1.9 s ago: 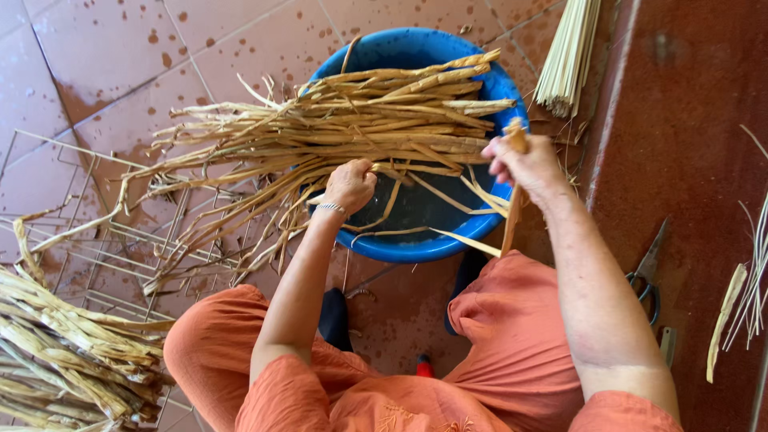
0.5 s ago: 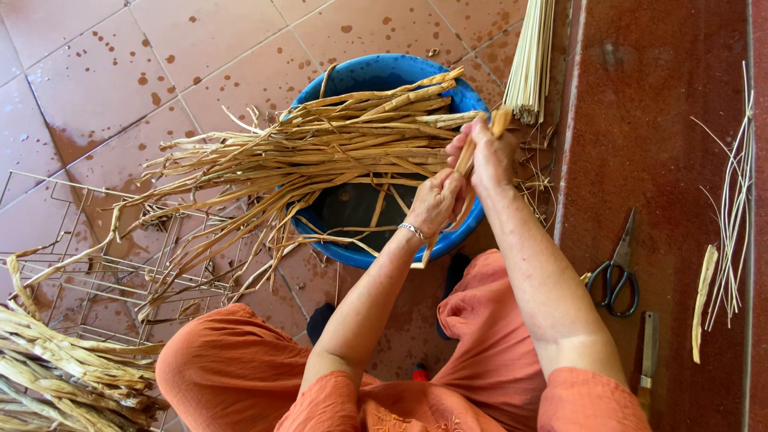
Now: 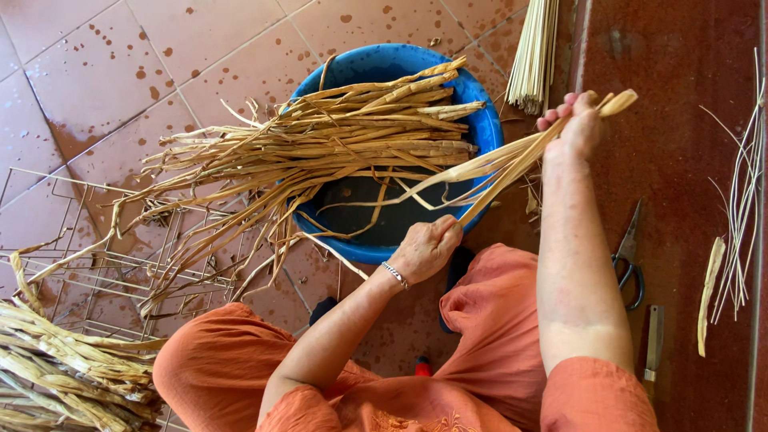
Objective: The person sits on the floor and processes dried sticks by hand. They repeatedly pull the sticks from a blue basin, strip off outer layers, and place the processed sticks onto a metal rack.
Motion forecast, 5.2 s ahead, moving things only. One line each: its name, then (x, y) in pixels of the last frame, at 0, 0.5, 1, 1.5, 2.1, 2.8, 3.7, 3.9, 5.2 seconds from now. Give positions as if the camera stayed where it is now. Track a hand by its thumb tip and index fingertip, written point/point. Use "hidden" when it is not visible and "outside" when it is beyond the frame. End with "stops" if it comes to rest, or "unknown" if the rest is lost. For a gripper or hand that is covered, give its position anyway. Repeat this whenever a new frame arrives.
bunch of flattened dried stalks: (504, 162) (543, 164) (543, 159) (478, 173) (446, 184) (487, 147) (533, 155) (523, 164) (469, 180)
left hand: (458, 229)/(452, 235) (422, 264)/(411, 266) (383, 214)/(389, 212) (373, 212)/(365, 208) (399, 161)/(406, 166) (477, 138)/(479, 149) (425, 248)/(422, 251) (388, 221)/(393, 220) (438, 176)/(438, 171)
right hand: (592, 91)/(573, 97) (679, 119)/(666, 120) (706, 94)/(677, 91) (485, 105)/(474, 114) (425, 126)/(417, 124) (509, 81)/(498, 94) (675, 93)/(650, 100) (621, 81)/(598, 99) (458, 122)/(457, 125)

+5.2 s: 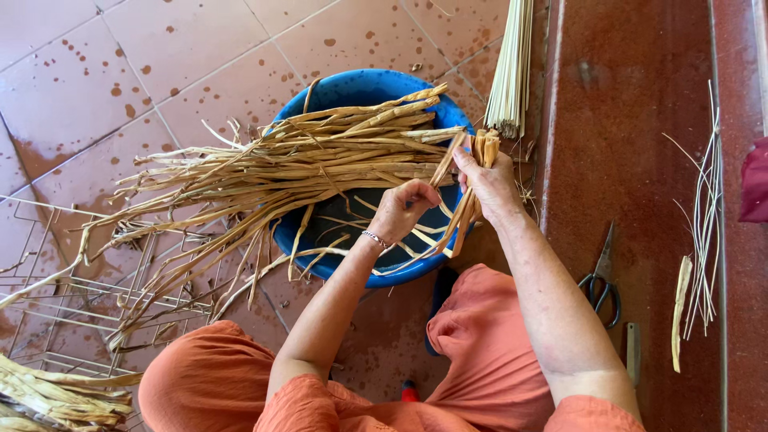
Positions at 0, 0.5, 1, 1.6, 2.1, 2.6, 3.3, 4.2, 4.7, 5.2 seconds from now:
bunch of flattened dried stalks: (466, 206) (463, 206) (491, 186) (538, 185) (491, 202) (479, 206) (468, 194) (549, 196) (554, 198) (514, 177)
left hand: (434, 201)/(434, 196) (460, 157)/(463, 144) (475, 216)/(471, 220) (429, 275)/(425, 275) (359, 224)/(368, 216) (403, 194)/(405, 180) (465, 157)/(466, 157) (495, 253)/(489, 250) (389, 261)/(385, 259) (469, 236)/(436, 156)
right hand: (455, 149)/(454, 151) (465, 138)/(457, 142) (553, 119)/(540, 124) (656, 140)/(641, 141) (538, 129)/(524, 139) (503, 135)/(496, 155) (478, 135)/(466, 134) (688, 148)/(670, 151) (713, 168)/(701, 166) (617, 105)/(593, 122)

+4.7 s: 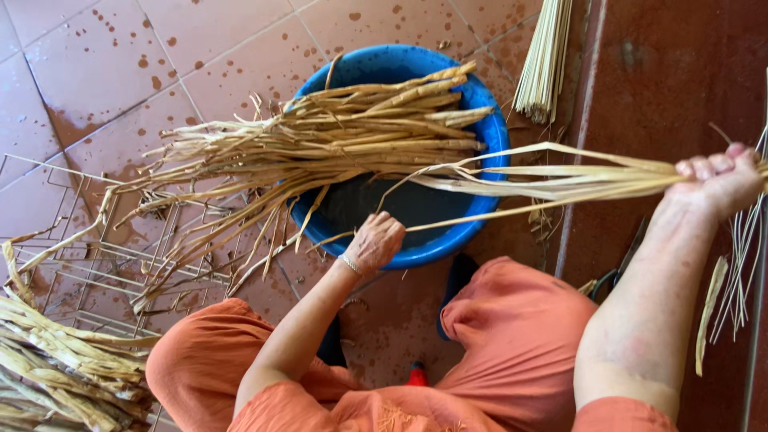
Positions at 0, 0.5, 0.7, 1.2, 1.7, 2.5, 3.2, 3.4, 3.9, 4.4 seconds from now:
bunch of flattened dried stalks: (576, 180) (535, 152) (566, 142) (406, 149) (407, 180) (429, 112) (466, 108) (451, 94) (429, 122) (411, 130)
left hand: (400, 237)/(396, 235) (484, 215)/(455, 130) (458, 200)/(457, 184) (373, 190)/(370, 179) (363, 212)/(361, 202) (456, 146)/(439, 102) (337, 115)/(337, 117) (314, 86)/(322, 90) (310, 102)/(303, 94) (300, 141)/(287, 120)
right hand: (754, 154)/(741, 151) (655, 78)/(627, 95) outside/(733, 84) (447, 131)/(448, 138) (443, 173)/(447, 173) (468, 41)/(454, 57) (705, 68)/(691, 108) (698, 73)/(682, 111) (601, 54)/(566, 78) (548, 61)/(541, 83)

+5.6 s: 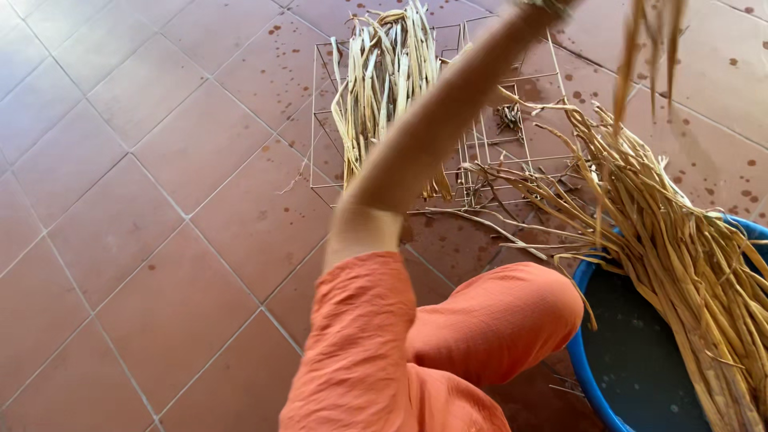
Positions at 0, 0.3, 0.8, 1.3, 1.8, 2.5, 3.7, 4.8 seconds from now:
bunch of flattened dried stalks: (648, 36) (394, 77) (390, 76) (390, 76) (390, 76) (390, 76) hidden hidden
large pile of tan dried stalks: (666, 246) (666, 246) (666, 246) (666, 246) (666, 246) (666, 246) (663, 210) (660, 199)
left hand: (588, 80)/(590, 66) (409, 103)/(412, 84) (362, 130)/(380, 119) (419, 71)/(430, 60) (435, 23)/outside (517, 172)/(534, 163) (573, 152)/(589, 143) (593, 278)/(590, 280)

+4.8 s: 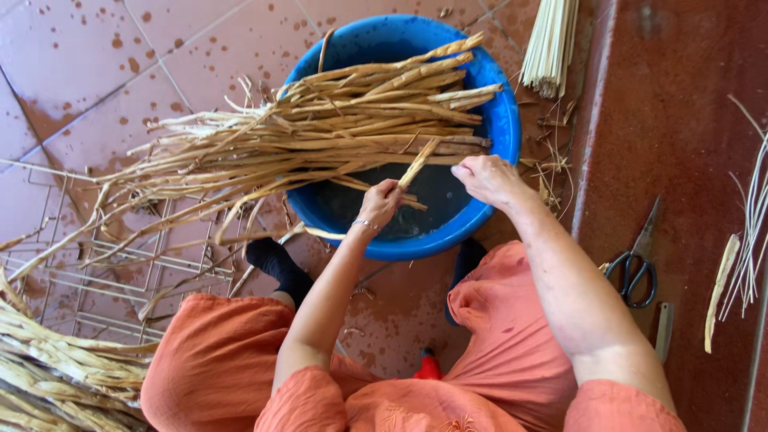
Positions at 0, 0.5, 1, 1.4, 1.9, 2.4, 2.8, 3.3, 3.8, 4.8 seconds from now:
single long dried stalk: (378, 202) (401, 207) (343, 185) (353, 198) (335, 194) (372, 198) (384, 197) (386, 187) (418, 185) (420, 199)
left hand: (401, 189)/(404, 189) (424, 188)/(424, 174) (384, 172)/(387, 162) (390, 177)/(389, 179) (377, 163)/(376, 158) (410, 180)/(414, 165) (418, 175)/(419, 162) (404, 160)/(410, 157) (424, 180)/(432, 187) (464, 137)/(470, 160)
right hand: (455, 166)/(459, 167) (443, 125)/(439, 125) (437, 172)/(430, 157) (432, 161)/(433, 165) (416, 176)/(421, 178) (426, 170)/(428, 171) (422, 176)/(427, 174) (426, 164)/(425, 142) (497, 92)/(491, 100) (477, 100)/(459, 115)

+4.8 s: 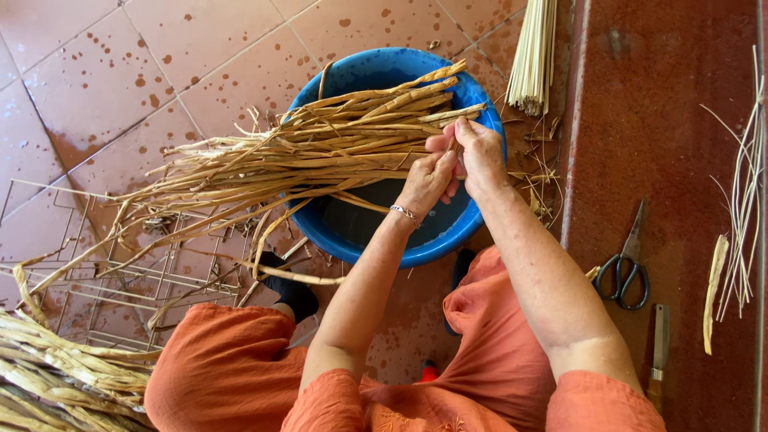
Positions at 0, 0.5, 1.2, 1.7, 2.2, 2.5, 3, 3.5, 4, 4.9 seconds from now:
single long dried stalk: (414, 210) (429, 231) (479, 242) (480, 265) (517, 269) (513, 223) (422, 221) (437, 234) (453, 219) (454, 185)
single long dried stalk: (338, 194) (338, 194) (338, 194) (338, 194) (338, 194) (338, 194) (348, 200) (349, 188) (369, 199) (423, 214)
left hand: (452, 151)/(459, 172) (473, 182)/(474, 196) (467, 260)/(459, 266) (447, 309)/(438, 312) (429, 329)/(419, 323) (383, 261)/(387, 254) (373, 229)/(376, 222) (408, 184)/(405, 177) (469, 145)/(472, 155) (471, 210)/(470, 219)
right hand: (463, 117)/(448, 132) (509, 100)/(498, 109) (589, 105)/(574, 106) (641, 113)/(630, 111) (732, 150)/(717, 145) (739, 133)/(718, 135) (475, 195)/(465, 195) (453, 149)/(457, 147) (475, 127)/(460, 133) (549, 89)/(538, 100)

